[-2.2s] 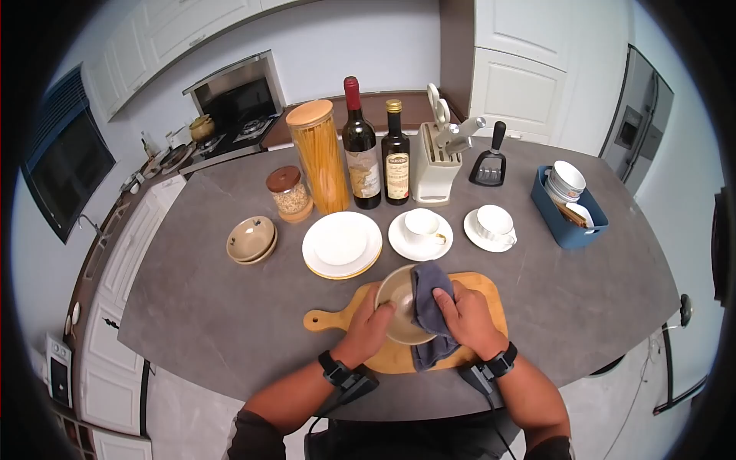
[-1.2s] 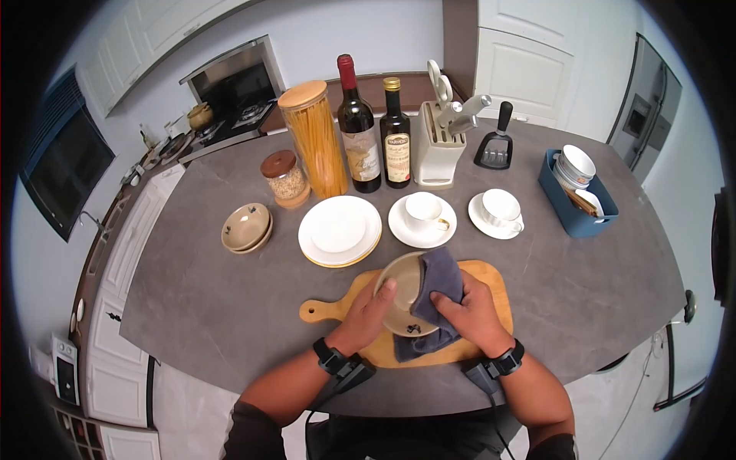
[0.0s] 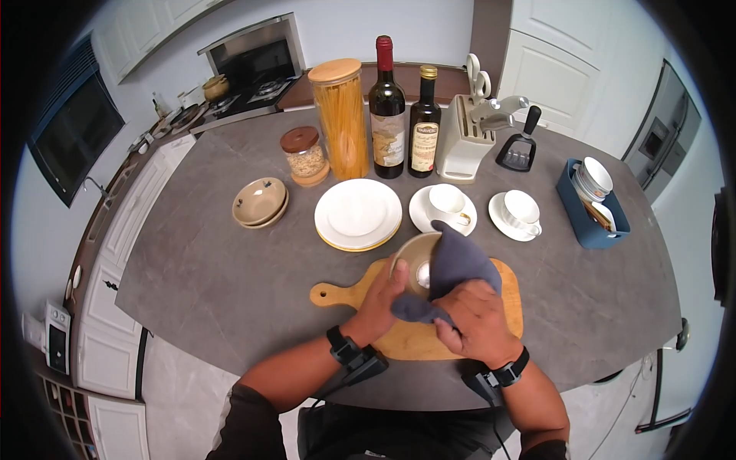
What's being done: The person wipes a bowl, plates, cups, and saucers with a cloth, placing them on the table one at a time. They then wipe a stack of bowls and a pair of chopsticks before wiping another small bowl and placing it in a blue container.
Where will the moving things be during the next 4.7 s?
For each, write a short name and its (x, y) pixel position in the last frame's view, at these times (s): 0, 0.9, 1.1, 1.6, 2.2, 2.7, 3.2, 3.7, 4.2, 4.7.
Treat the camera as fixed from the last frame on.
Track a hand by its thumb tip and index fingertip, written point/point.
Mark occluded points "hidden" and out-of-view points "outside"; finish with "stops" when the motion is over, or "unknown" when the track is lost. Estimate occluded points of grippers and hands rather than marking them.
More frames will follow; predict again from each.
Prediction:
gray-blue cloth: (455, 269) (485, 263) (494, 261) (484, 277) (488, 280) (448, 319) stops
tan ceramic bowl: (423, 269) (428, 284) (428, 282) (414, 271) (426, 286) (423, 275) (446, 283) (491, 276) (582, 272) (588, 276)
left hand: (403, 265)/(415, 253) (401, 266)/(419, 258) (401, 264)/(419, 258) (385, 258)/(400, 248) (396, 265)/(414, 259) (394, 259)/(406, 251) (414, 275)/(418, 264) (411, 277)/(417, 274) (415, 281)/(419, 277) (415, 283)/(417, 277)
right hand: (440, 328)/(435, 309) (476, 278)/(455, 270) (486, 278)/(468, 261) (458, 291)/(449, 284) (433, 313)/(435, 288) (479, 287)/(477, 270) (476, 284)/(474, 278) (514, 284)/(511, 273) (593, 288)/(586, 291) (597, 292)/(590, 297)

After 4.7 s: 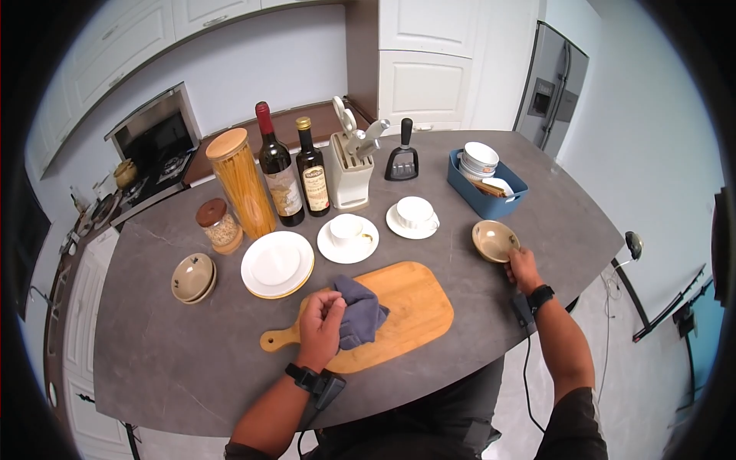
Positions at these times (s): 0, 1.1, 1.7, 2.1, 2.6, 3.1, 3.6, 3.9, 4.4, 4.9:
gray-blue cloth: (360, 312) (317, 333) (349, 327) (342, 329) (356, 322) (376, 318) (389, 276) (373, 296) (373, 300) (347, 296)
tan ceramic bowl: (192, 277) (192, 277) (193, 276) (193, 276) (190, 279) (205, 269) (329, 290) (351, 297) (361, 302) (358, 306)
left hand: (339, 303)/(339, 298) (269, 290)/(269, 287) (180, 283)/(183, 301) (182, 291)/(182, 306) (174, 285)/(180, 292) (189, 281)/(197, 272) (302, 285)/(313, 271) (330, 288)/(343, 277) (336, 294)/(357, 282) (343, 303)/(347, 276)
right hand: (511, 251)/(507, 257) (355, 325)/(351, 310) (363, 323)/(361, 306) (361, 323)/(359, 306) (364, 321)/(361, 303) (362, 332)/(361, 306) (394, 285)/(391, 267) (374, 303)/(370, 279) (381, 305)/(374, 282) (361, 301)/(358, 277)

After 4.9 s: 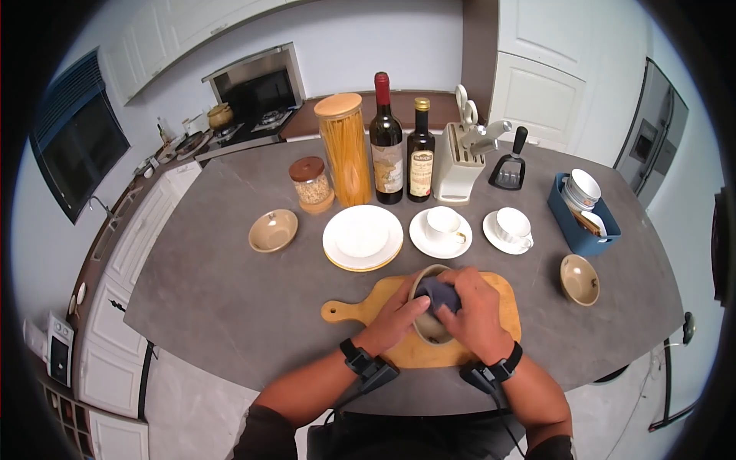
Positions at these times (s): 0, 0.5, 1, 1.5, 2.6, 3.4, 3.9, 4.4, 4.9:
gray-blue cloth: (438, 294) (463, 291) (447, 293) stops
left hand: (425, 298)/(434, 271) (431, 298)/(442, 272) (427, 300)/(431, 271) (426, 303)/(439, 281) (431, 315)/(428, 271) (423, 301)/(433, 278) (425, 300)/(432, 275) (432, 309)/(428, 268) (436, 313)/(431, 267)
right hand: (442, 301)/(448, 276) (479, 308)/(465, 288) (463, 312)/(460, 288) (467, 307)/(455, 291) (466, 304)/(458, 286) (464, 305)/(453, 287) (467, 304)/(456, 284) stops

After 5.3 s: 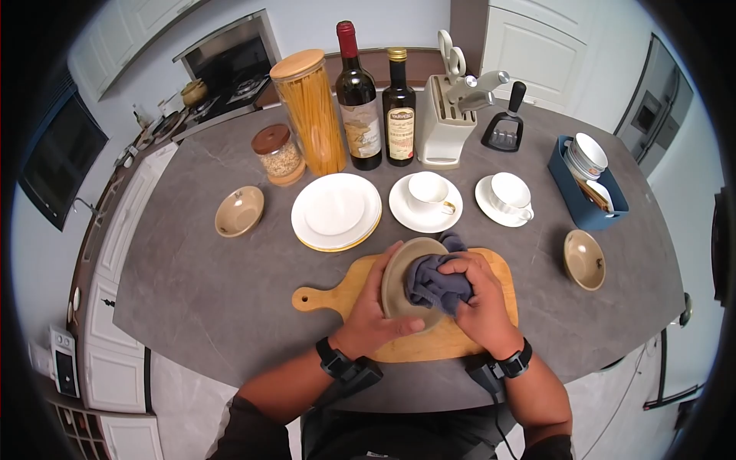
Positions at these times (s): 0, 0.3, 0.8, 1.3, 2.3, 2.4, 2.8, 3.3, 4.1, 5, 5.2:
gray-blue cloth: (436, 281) (438, 284) (442, 281) (437, 277) (478, 253) (478, 252) (457, 256) (467, 269) (456, 275) (458, 274) (463, 279)
tan ceramic bowl: (415, 285) (418, 303) (420, 302) (414, 280) (414, 282) (420, 288) (424, 304) (408, 285) (397, 275) (415, 303) (413, 299)
left hand: (420, 321)/(407, 248) (404, 306)/(418, 261) (400, 304)/(415, 261) (402, 295)/(401, 247) (381, 283)/(403, 264) (386, 284)/(411, 270) (397, 284)/(416, 274) (382, 268)/(401, 260) (372, 261)/(388, 259) (396, 277)/(411, 272) (392, 274)/(409, 271)
right hand: (462, 298)/(446, 270) (462, 297)/(445, 274) (461, 292)/(449, 272) (454, 300)/(450, 267) (475, 270)/(462, 254) (478, 265)/(460, 253) (458, 276)/(438, 280) (459, 290)/(452, 262) (454, 290)/(441, 267) (440, 296)/(430, 277) (445, 301)/(441, 282)

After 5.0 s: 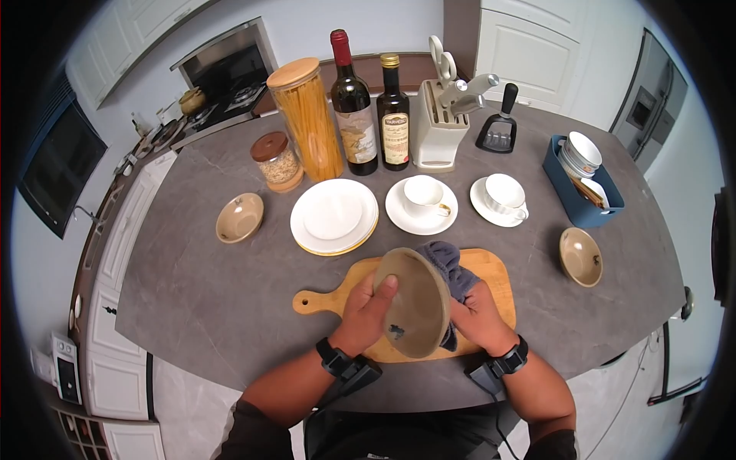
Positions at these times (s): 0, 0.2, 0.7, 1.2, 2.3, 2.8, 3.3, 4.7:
gray-blue cloth: (453, 274) (458, 278) (447, 285) hidden (438, 297) (438, 297) (438, 297) (422, 292)
tan ceramic bowl: (412, 302) (409, 299) (406, 297) (423, 302) (554, 260) (594, 258) (585, 254) (585, 254)
left hand: (392, 277)/(408, 273) (389, 275)/(405, 272) (384, 273)/(402, 268) (402, 278)/(415, 272) (407, 285)/(412, 280) (409, 290)/(411, 278) stops
right hand: (436, 295)/(426, 277) (441, 300)/(437, 282) (433, 304)/(439, 276) (436, 316)/(428, 277) (585, 268)/(585, 262) (611, 269)/(605, 279) (600, 266)/(599, 283) (436, 309)/(442, 290)

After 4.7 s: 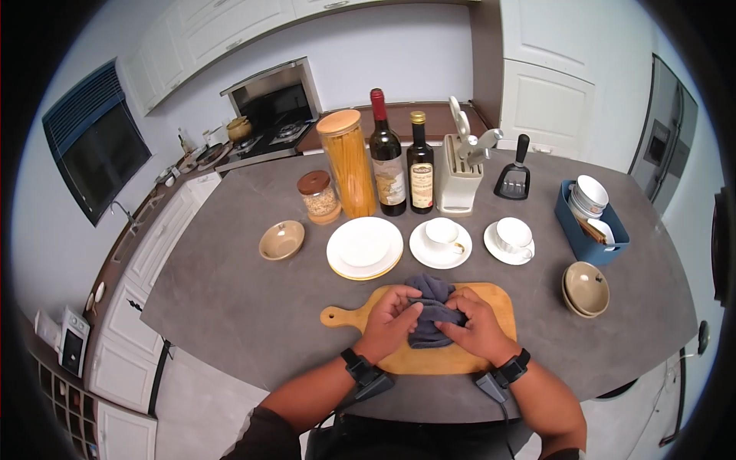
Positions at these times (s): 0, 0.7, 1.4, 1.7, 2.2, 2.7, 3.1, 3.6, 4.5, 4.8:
gray-blue cloth: (431, 310) (437, 312) (439, 312) (440, 312) (443, 314) (446, 314) (461, 309) (456, 304) (455, 312) (445, 306)
tan ceramic bowl: (282, 240) (282, 240) (282, 240) (282, 240) (283, 241) (371, 280) (418, 299) (427, 313) (438, 320) (433, 314)
left hand: (420, 308)/(418, 297) (424, 307)/(423, 296) (329, 278)/(336, 280) (261, 251)/(272, 261) (276, 255)/(278, 252) (349, 278)/(364, 268) (399, 285)/(411, 283) (408, 301)/(425, 290) (431, 327)/(438, 293) (425, 314)/(437, 287)
right hand: (441, 325)/(447, 309) (447, 325)/(454, 312) (451, 318)/(457, 313) (450, 318)/(458, 314) (452, 322)/(458, 314) (457, 316)/(460, 313) (463, 317)/(472, 306) (447, 343)/(456, 330) (434, 358)/(444, 347) (424, 370)/(434, 339)

